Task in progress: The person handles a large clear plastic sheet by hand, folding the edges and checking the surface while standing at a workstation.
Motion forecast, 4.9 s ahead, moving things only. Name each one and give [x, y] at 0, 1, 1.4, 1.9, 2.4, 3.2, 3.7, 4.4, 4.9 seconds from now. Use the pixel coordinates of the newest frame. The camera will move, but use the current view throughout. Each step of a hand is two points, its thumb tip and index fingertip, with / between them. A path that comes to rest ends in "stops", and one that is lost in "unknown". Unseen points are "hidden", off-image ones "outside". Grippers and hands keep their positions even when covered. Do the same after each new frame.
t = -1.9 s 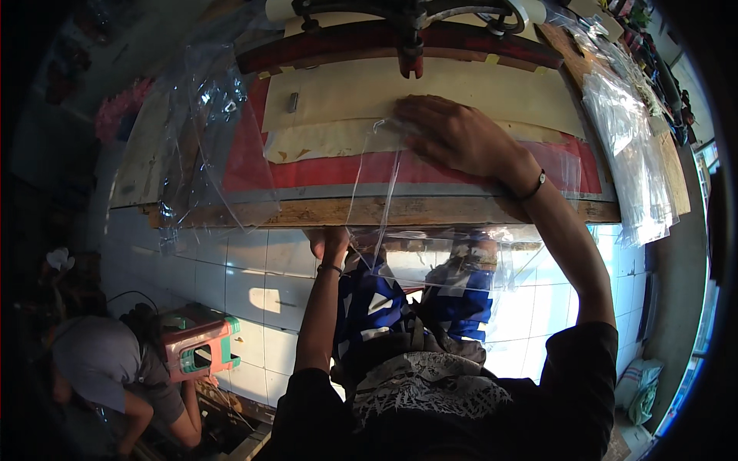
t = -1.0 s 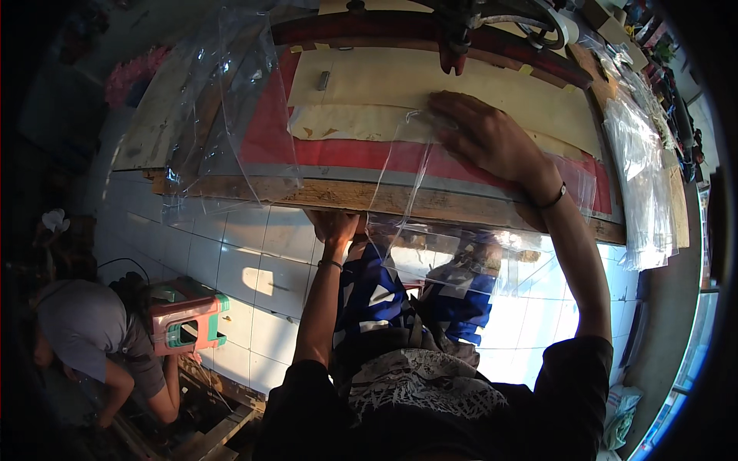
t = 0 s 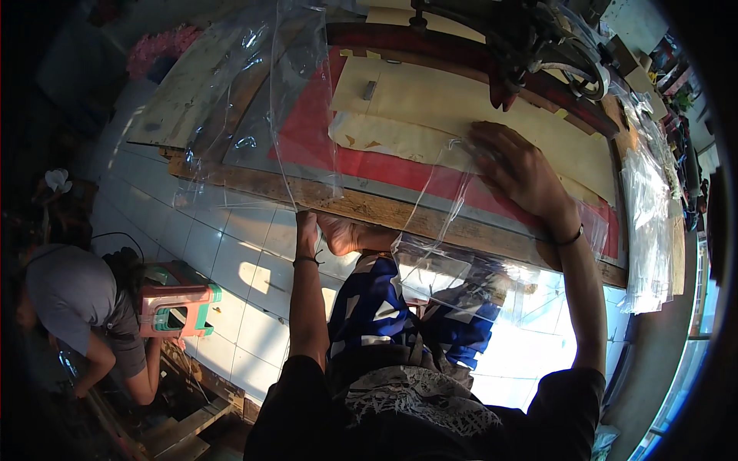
clear plastic bag: [496, 233] [496, 248] [500, 245] [509, 227] [514, 237] [508, 233] [506, 231] [514, 235] [507, 237]
left hand: [314, 199]/[309, 192] [406, 294]/[411, 288] [449, 315]/[463, 309] [441, 297]/[434, 264] [456, 308]/[439, 245] [451, 307]/[435, 258] [434, 294]/[449, 266] [507, 178]/[492, 146] [500, 171]/[479, 118]
right hand: [487, 162]/[479, 135] [486, 160]/[476, 136] [494, 147]/[498, 131] [596, 170]/[590, 178] [596, 171]/[590, 177] [596, 173]/[591, 176] [592, 174]/[591, 177] [559, 169]/[570, 141] [543, 171]/[562, 142]

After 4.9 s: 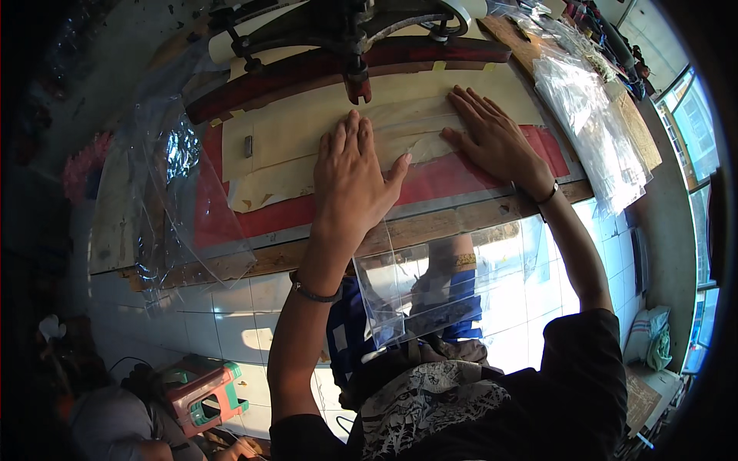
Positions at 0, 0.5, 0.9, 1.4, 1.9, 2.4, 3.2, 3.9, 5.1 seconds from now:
clear plastic bag: [441, 213] [434, 209] [434, 225] [427, 246] [424, 245] [435, 204] [493, 300] [481, 350] [478, 367]
left hand: [402, 156]/[360, 116] [369, 143]/[336, 119] [365, 185]/[358, 175] [340, 175]/[351, 180] [329, 173]/[339, 184] [284, 281]/[302, 268] [418, 367]/[420, 341] [430, 383]/[415, 314] [446, 396]/[446, 332]
right hand: [449, 131]/[459, 93] [466, 120]/[481, 88] [520, 148]/[520, 119] [501, 169]/[491, 164] [514, 165]/[507, 155] [533, 261]/[535, 236] [444, 339]/[427, 304] [430, 368]/[409, 341] [426, 389]/[410, 343]

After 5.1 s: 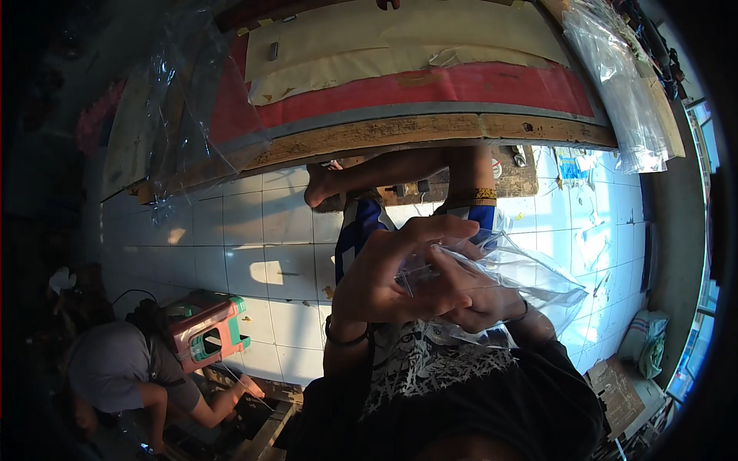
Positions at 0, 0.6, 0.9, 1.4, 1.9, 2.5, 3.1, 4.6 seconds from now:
clear plastic bag: [496, 282] [494, 278] [487, 272] [471, 248] [437, 256] [447, 187] [453, 197] [468, 151]
left hand: [460, 310]/[465, 228] [453, 284]/[461, 234] [440, 249]/[450, 221] [391, 209]/[419, 189] [405, 217]/[408, 182] [341, 207]/[332, 179] [353, 196]/[348, 178] [377, 161]/[385, 140]
right hand: [435, 310]/[423, 246] [429, 303]/[411, 241] [432, 298]/[411, 266] [574, 233]/[567, 225] [427, 225]/[436, 175] [589, 103]/[567, 97] [594, 127]/[575, 123] [505, 240]/[499, 227]

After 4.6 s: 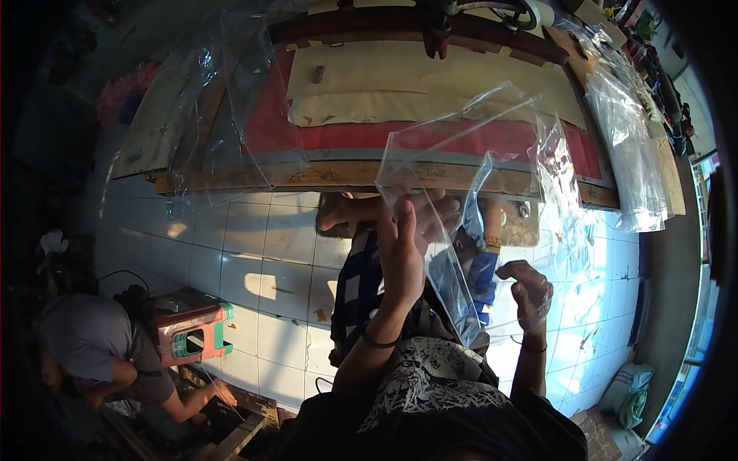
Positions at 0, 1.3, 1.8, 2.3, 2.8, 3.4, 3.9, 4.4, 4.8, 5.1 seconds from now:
clear plastic bag: [484, 202] [515, 222] [517, 224] [509, 216] [519, 216] [487, 230] [467, 247] [438, 278] [412, 293] [405, 302]
left hand: [405, 201]/[412, 182] [444, 207]/[409, 169] [446, 183]/[429, 151] [427, 201]/[416, 172] [446, 249]/[430, 215] [396, 238]/[395, 229] [362, 270]/[366, 259] [398, 279]/[394, 237] [412, 270]/[405, 220] [397, 273]/[386, 241]
right hand: [506, 286]/[501, 273] [461, 193]/[453, 141] [455, 191]/[450, 140] [492, 170]/[490, 135] [517, 151]/[530, 114] [461, 263]/[456, 234] [594, 263]/[594, 243] [426, 269]/[419, 238] [411, 274]/[392, 253] [409, 268]/[387, 256]

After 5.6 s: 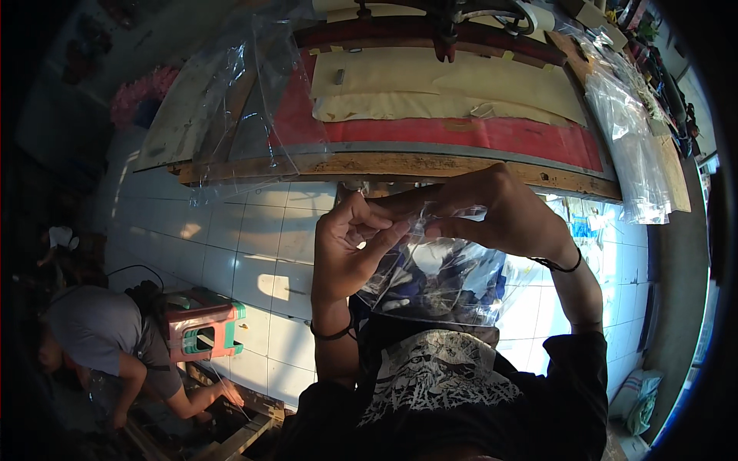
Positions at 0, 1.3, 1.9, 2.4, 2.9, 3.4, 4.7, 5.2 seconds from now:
clear plastic bag: [436, 265] [444, 246] [461, 180] [471, 155] [460, 180] [468, 182] [470, 176] [474, 157]
left hand: [400, 226]/[383, 221] [430, 228]/[419, 208] [358, 125]/[365, 129] [393, 55]/[388, 85] [404, 72]/[396, 89] [418, 75]/[409, 92] [407, 91]/[403, 107] [409, 90]/[407, 97]
right hand: [437, 232]/[433, 220] [449, 187]/[452, 175] [562, 109]/[554, 113] [542, 72]/[540, 95] [527, 88]/[530, 103] [516, 91]/[519, 78] [540, 112]/[530, 114] [558, 112]/[552, 123]

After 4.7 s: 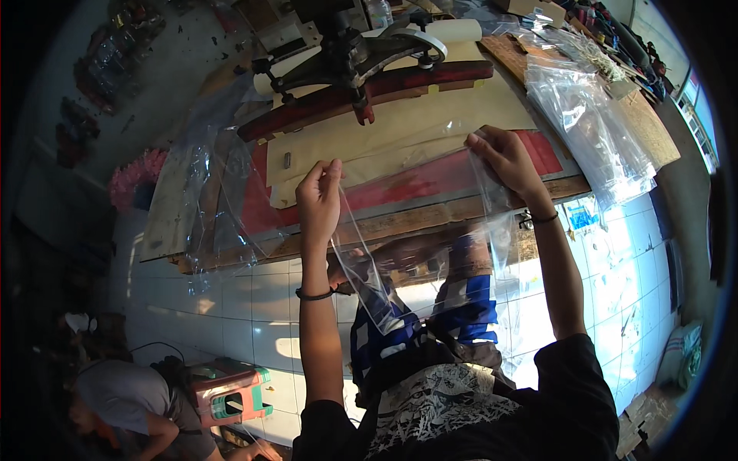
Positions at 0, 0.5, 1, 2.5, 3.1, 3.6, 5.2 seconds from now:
clear plastic bag: [417, 225] [416, 206] [416, 182] [524, 174] [587, 130] [580, 127] [575, 132]
left hand: [339, 163]/[342, 177] [338, 164]/[341, 169] [338, 170]/[342, 165] [464, 240]/[461, 223] [593, 127]/[577, 128] [572, 124]/[566, 100] [597, 168]/[594, 147]
right hand: [474, 137]/[469, 141] [493, 130]/[493, 142] [502, 156]/[496, 151] [627, 215]/[621, 201] [631, 144]/[634, 140] [631, 148]/[630, 145] [559, 83]/[567, 77]

